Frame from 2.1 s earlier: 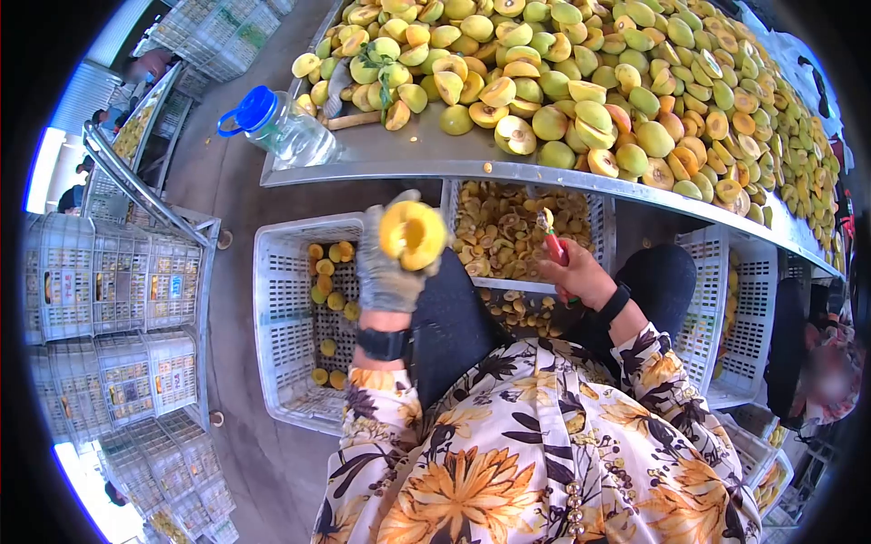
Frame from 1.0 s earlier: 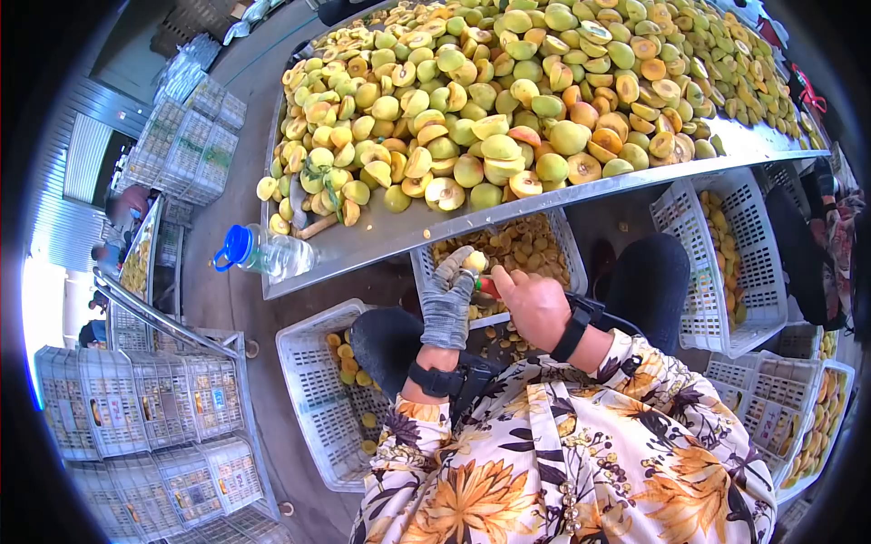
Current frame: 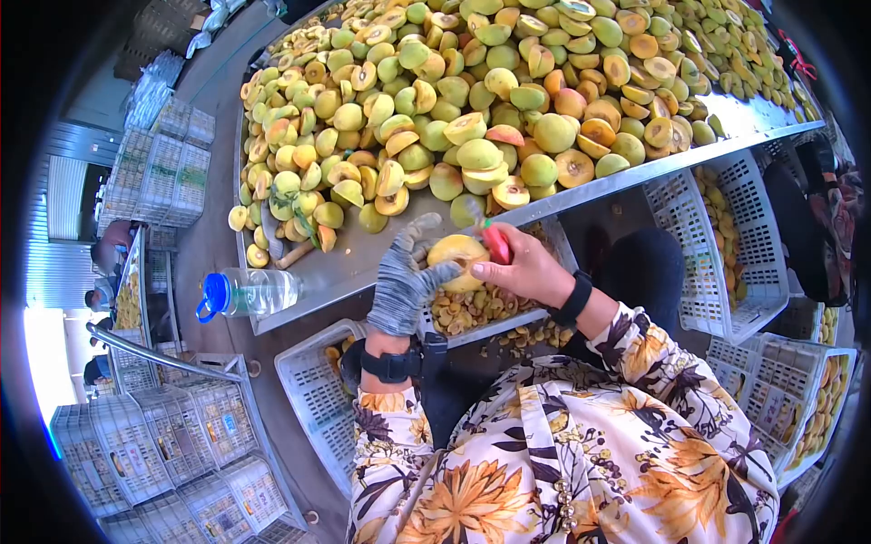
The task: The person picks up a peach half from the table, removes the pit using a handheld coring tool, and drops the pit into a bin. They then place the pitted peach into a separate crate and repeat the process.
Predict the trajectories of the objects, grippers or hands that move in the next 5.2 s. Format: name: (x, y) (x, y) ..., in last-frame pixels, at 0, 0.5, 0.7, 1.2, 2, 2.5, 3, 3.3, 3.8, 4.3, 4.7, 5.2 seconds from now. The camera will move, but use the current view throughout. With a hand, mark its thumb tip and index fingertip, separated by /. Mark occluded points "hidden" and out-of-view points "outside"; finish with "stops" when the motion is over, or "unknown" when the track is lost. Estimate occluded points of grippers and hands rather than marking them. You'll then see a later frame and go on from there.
red-handled coring tool: (494, 241) (472, 280) (457, 285) (464, 308) (481, 306) (476, 311) (474, 302) (467, 314) (458, 318) stops
yellow peach half: (457, 261) (433, 284) (445, 298) (440, 289) (453, 293) (448, 298) (457, 283) (454, 292) (451, 293) (441, 292) (446, 291) (452, 292)
peach pit: (429, 241) (436, 282) (438, 284) (444, 288) (457, 290) (452, 297) (449, 295) (447, 293) (443, 294) stops
left hand: (460, 268)/(433, 220) (390, 261)/(420, 249) (406, 270)/(429, 262) (391, 256)/(441, 258) (403, 262)/(448, 262) (414, 244)/(461, 264) (433, 256)/(437, 251) (434, 263)/(449, 258) (429, 266)/(448, 262) (411, 261)/(442, 260) (415, 261)/(443, 263) (406, 264)/(443, 263)
right hand: (474, 271)/(485, 237) (460, 289)/(459, 267) (460, 295)/(446, 270) (447, 333)/(460, 314) (485, 320)/(492, 310) (480, 328)/(482, 317) (481, 319)/(483, 308) (472, 331)/(473, 321) (460, 346)/(458, 342) (465, 330)/(464, 324) (456, 355)/(449, 350) (468, 353)/(459, 348)

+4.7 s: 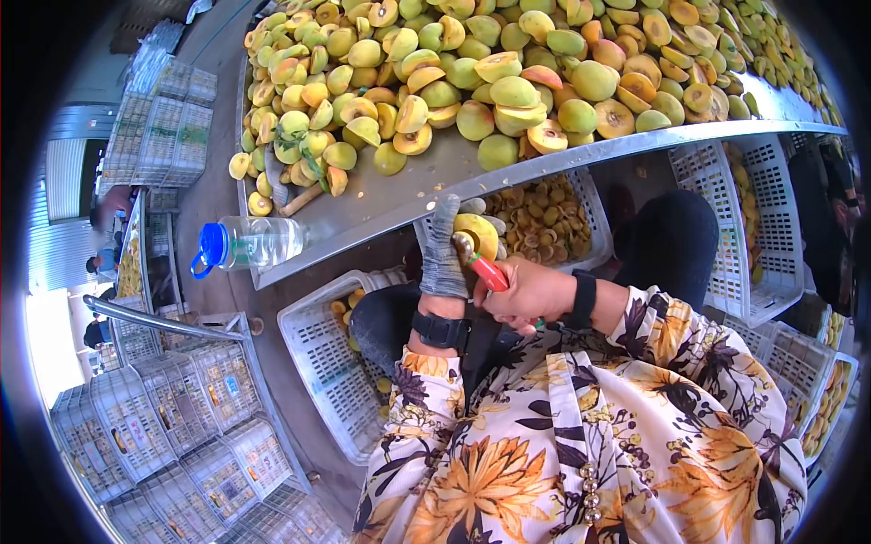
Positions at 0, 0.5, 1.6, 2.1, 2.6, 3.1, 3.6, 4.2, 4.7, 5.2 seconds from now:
red-handled coring tool: (487, 272) (492, 273) (539, 223) (528, 253) (535, 260) (497, 224) (500, 200) (493, 247) (491, 260) (492, 276)
yellow peach half: (475, 238) (479, 240) (452, 230) (331, 345) hidden hidden hidden hidden hidden hidden
yellow-green peach half: (389, 158) (389, 158) (389, 158) (389, 158) (397, 182) (409, 214) (459, 218) (460, 224) (462, 235) (477, 248)
peach pit: (464, 245) (467, 246) (520, 184) hidden hidden hidden hidden hidden hidden hidden
left hand: (441, 202)/(472, 207) (430, 206)/(470, 208) (401, 213)/(445, 205) (309, 316)/(306, 310) (410, 171)/(383, 137) (361, 188)/(411, 186) (399, 212)/(456, 197) (410, 204)/(447, 193) (430, 192)/(476, 210) (471, 206)/(478, 209)
right hand: (486, 310)/(478, 305) (498, 308)/(487, 302) (522, 273)/(510, 268) (526, 278)/(539, 257) (529, 283)/(533, 237) (489, 246)/(496, 212) (467, 221)/(471, 219) (493, 264)/(503, 250) (493, 282)/(498, 273) (490, 313)/(484, 309)

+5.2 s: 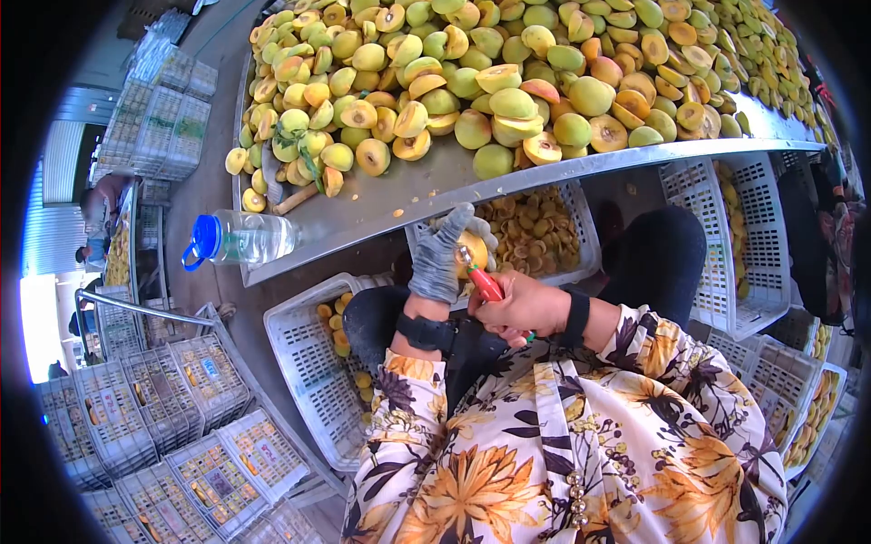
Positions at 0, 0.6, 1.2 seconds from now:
red-handled coring tool: (483, 282) (482, 258) (518, 255)
yellow-green peach half: (470, 253) (461, 222) (321, 307)
left hand: (466, 211)/(472, 215) (444, 180)/(467, 198) (319, 278)/(309, 271)
right hand: (480, 318)/(474, 314) (481, 292)/(471, 290) (519, 269)/(519, 251)

